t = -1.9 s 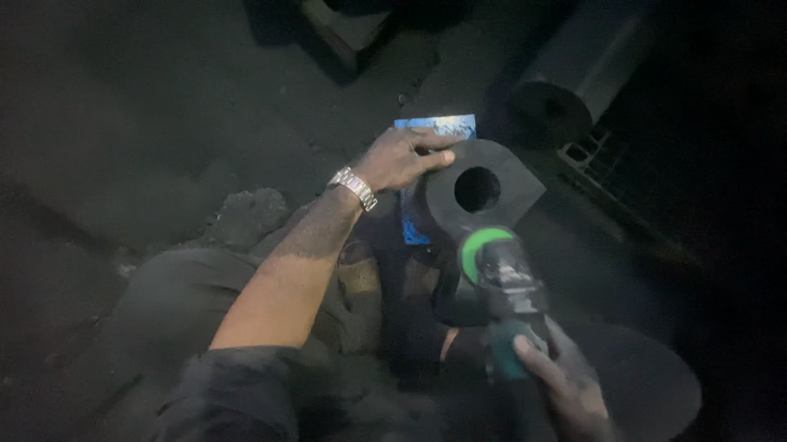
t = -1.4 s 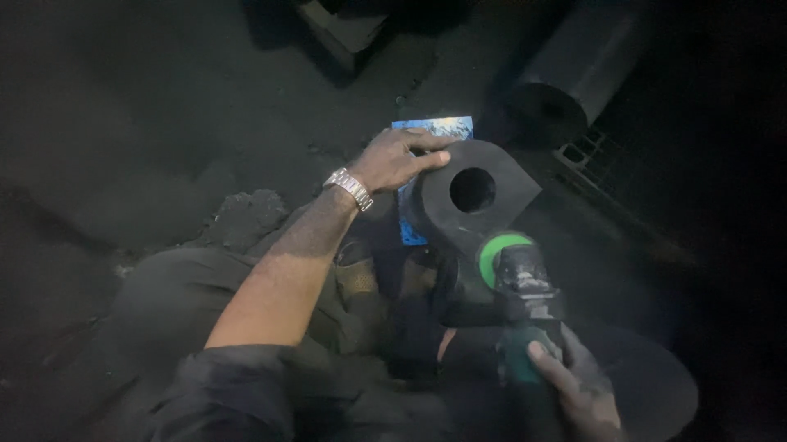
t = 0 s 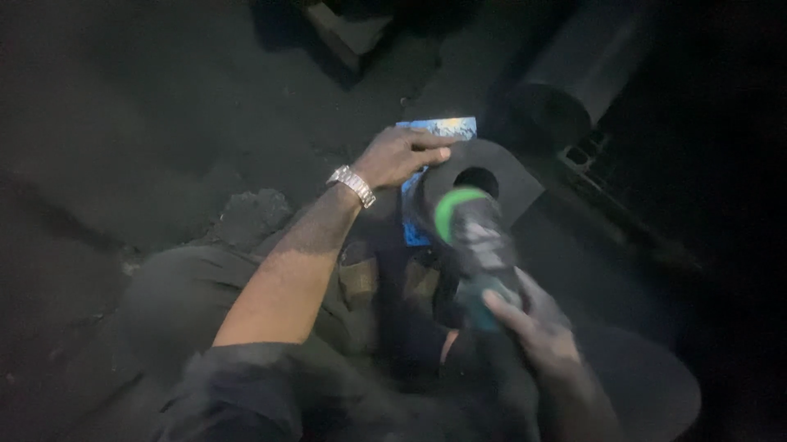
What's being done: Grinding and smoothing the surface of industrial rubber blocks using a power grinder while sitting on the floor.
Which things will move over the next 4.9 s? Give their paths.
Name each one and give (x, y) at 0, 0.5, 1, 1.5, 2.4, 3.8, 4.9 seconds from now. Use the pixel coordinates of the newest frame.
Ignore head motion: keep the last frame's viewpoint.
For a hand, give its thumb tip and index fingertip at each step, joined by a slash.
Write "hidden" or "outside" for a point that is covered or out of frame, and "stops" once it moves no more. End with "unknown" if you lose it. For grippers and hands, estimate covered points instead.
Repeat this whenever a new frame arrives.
angle grinder with green disc: (482, 260) (473, 250) (486, 294) (531, 300) (546, 278) (526, 304) (523, 300)
left hand: (448, 154)/(455, 144) (444, 155)/(451, 145) (446, 157)/(452, 146) (446, 156)/(449, 146) (451, 171)/(450, 148) (451, 164)/(450, 143) (449, 163)/(450, 143)
right hand: (493, 294)/(491, 282) (482, 281)/(479, 267) (496, 327)/(511, 313) (533, 324)/(538, 325) (542, 297)/(555, 298) (526, 327)/(552, 328) (523, 311)/(529, 322)

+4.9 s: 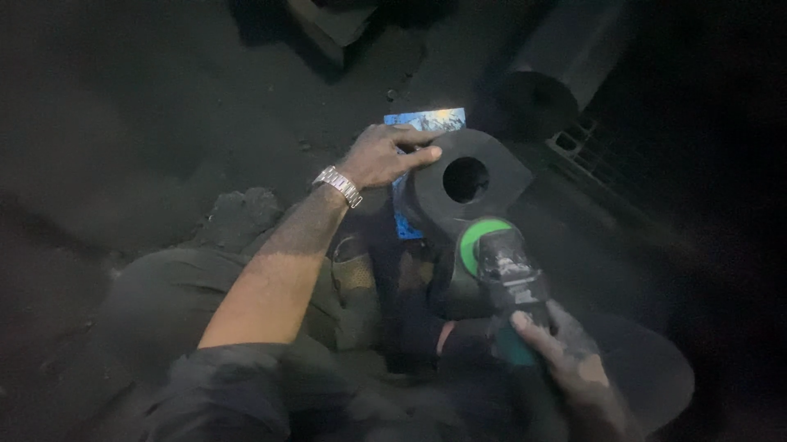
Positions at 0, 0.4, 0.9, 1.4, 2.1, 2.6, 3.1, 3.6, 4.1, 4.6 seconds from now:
angle grinder with green disc: (514, 292) (513, 291) (488, 284) (559, 274) (525, 274) (507, 283) (525, 289) (500, 303) (511, 300) (502, 285)
right hand: (514, 303)/(521, 314) (511, 303)/(528, 313) (493, 304)/(508, 306) (563, 309)/(566, 304) (523, 305)/(556, 302) (510, 305)/(523, 303) (526, 318)/(550, 317) (505, 325)/(545, 328) (514, 320)/(548, 328) (506, 307)/(533, 313)

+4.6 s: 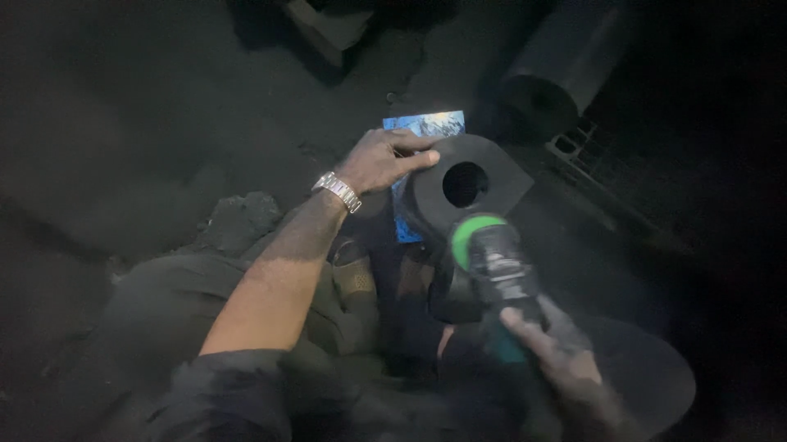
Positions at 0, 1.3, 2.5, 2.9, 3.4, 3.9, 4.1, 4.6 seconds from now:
angle grinder with green disc: (503, 287) (530, 266) (587, 284) (572, 266) (488, 266) (615, 260) (597, 277) (582, 290)
black D-shaped rubber block with hole: (467, 189) (465, 193) (468, 192) (468, 192) (468, 192) (468, 192) (472, 191) (452, 170)
left hand: (436, 161)/(438, 146) (437, 163)/(438, 148) (499, 258)/(497, 201) (437, 304)/(421, 263) (347, 240)/(364, 237) (439, 259)/(435, 204) (434, 249)/(465, 194) (422, 133)/(386, 139)
right hand: (506, 310)/(534, 315) (521, 281)/(532, 288) (602, 298)/(566, 300) (581, 272)/(552, 279) (488, 292)/(502, 274) (615, 296)/(599, 275) (618, 294)/(578, 283) (573, 325)/(566, 302)

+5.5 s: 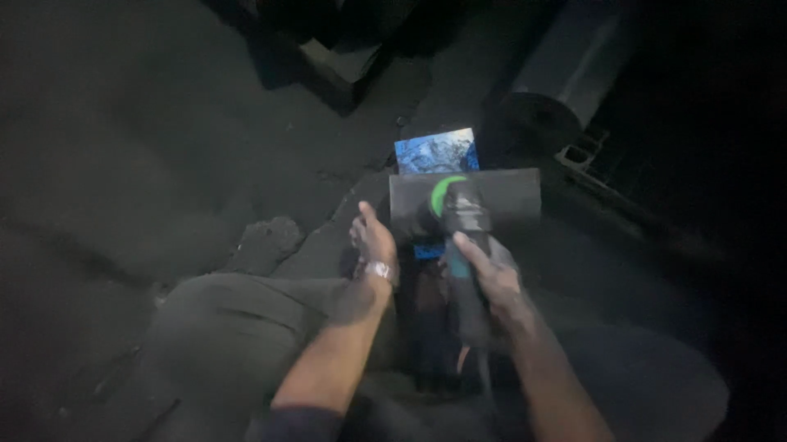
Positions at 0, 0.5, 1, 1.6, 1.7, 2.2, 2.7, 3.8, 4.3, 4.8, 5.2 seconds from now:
angle grinder with green disc: (465, 236) (384, 226) (396, 224) (470, 224) (441, 227) (387, 225) (497, 222) (377, 231) (365, 224) (437, 223) (462, 215)
left hand: (369, 205)/(371, 215) (387, 259)/(367, 249) (401, 259)/(375, 247) (473, 266)/(443, 242) (448, 267)/(420, 246) (394, 259)/(370, 248) (487, 258)/(463, 238) (370, 263)/(391, 258) (358, 251)/(370, 246) (433, 246)/(432, 257) (454, 241)/(449, 241)
right hand: (456, 238)/(454, 244) (376, 222)/(378, 228) (392, 215)/(387, 226) (473, 222)/(463, 228) (443, 224)/(438, 229) (382, 219)/(381, 224) (508, 218)/(493, 226) (372, 222)/(373, 231) (356, 215)/(365, 220) (438, 210)/(430, 223) (469, 202)/(461, 215)

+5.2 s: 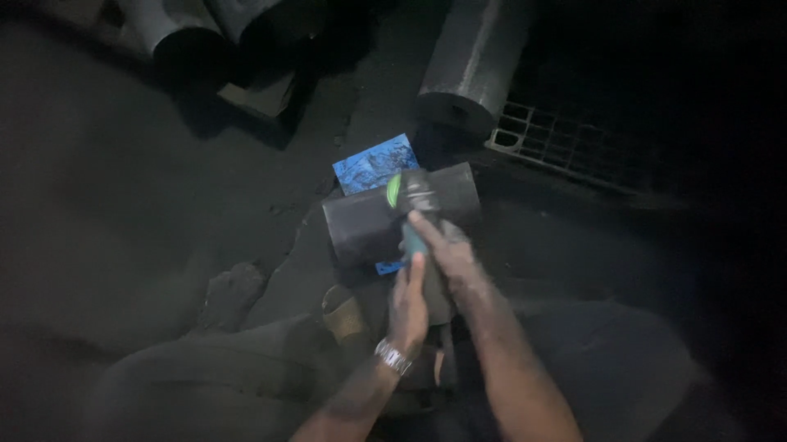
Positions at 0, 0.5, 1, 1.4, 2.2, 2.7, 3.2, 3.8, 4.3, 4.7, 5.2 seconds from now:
angle grinder with green disc: (418, 228) (456, 215) (422, 227) (476, 213) (623, 268) (598, 259) (600, 258) (592, 268) (590, 263) (579, 262) (577, 263)
black D-shaped rubber block with hole: (401, 215) (401, 215) (401, 215) (401, 215) (427, 213) (419, 212) (402, 207) (377, 215) (366, 212) (339, 211) (302, 198)
left hand: (413, 258)/(417, 255) (451, 238)/(444, 245) (421, 257)/(423, 254) (471, 234)/(471, 244) (425, 208)/(397, 174) (365, 204)/(363, 223) (351, 188)/(330, 205) (393, 208)/(361, 185) (451, 231)/(442, 227) (363, 238)/(362, 211) (333, 183)/(292, 163)
right hand: (417, 217)/(418, 228) (455, 200)/(448, 215) (425, 215)/(418, 228) (476, 201)/(469, 213) (649, 259)/(609, 256) (624, 250)/(598, 247) (626, 246)/(594, 248) (619, 254)/(583, 257) (616, 249)/(592, 252) (600, 252)/(573, 258) (596, 251)/(570, 252)

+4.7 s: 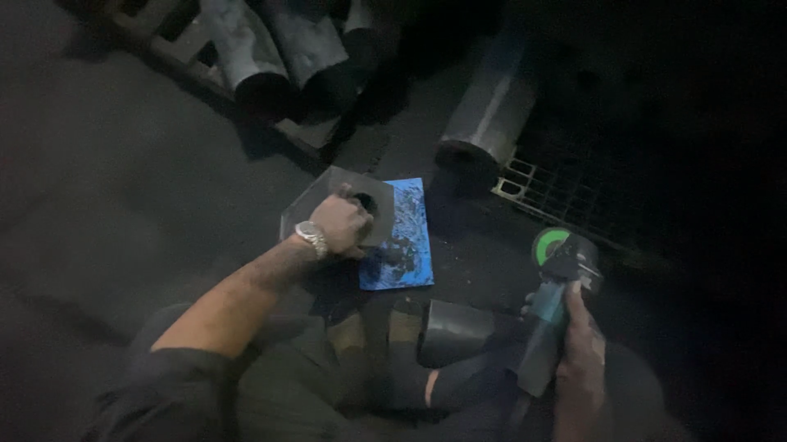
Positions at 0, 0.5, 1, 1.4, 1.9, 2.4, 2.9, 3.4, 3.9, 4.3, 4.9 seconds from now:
angle grinder with green disc: (555, 292) (553, 294) (563, 294) (554, 292) (543, 293) (528, 292) (495, 288) (478, 291) (479, 295) (463, 294) (464, 292)
black D-shaped rubber block with hole: (342, 219) (311, 201) (377, 201) (382, 197) (390, 200) (393, 197) (391, 210) stops
left hand: (359, 248)/(362, 223) (340, 192)/(305, 170) (431, 211)/(398, 204) (393, 245)/(381, 205) (416, 241)/(395, 199) (432, 230)/(399, 195) (429, 261)/(402, 227) (467, 335)/(482, 338) (459, 338)/(476, 332) (452, 341)/(473, 336) (450, 343)/(474, 345)
right hand: (573, 284)/(550, 289) (570, 284)/(548, 285) (584, 284)/(565, 284) (571, 279)/(547, 284) (558, 283)/(536, 284) (544, 296)/(515, 286) (505, 300)/(476, 291) (483, 295)/(470, 288) (476, 299)/(471, 295) (458, 302)/(463, 295) (457, 308)/(459, 303)

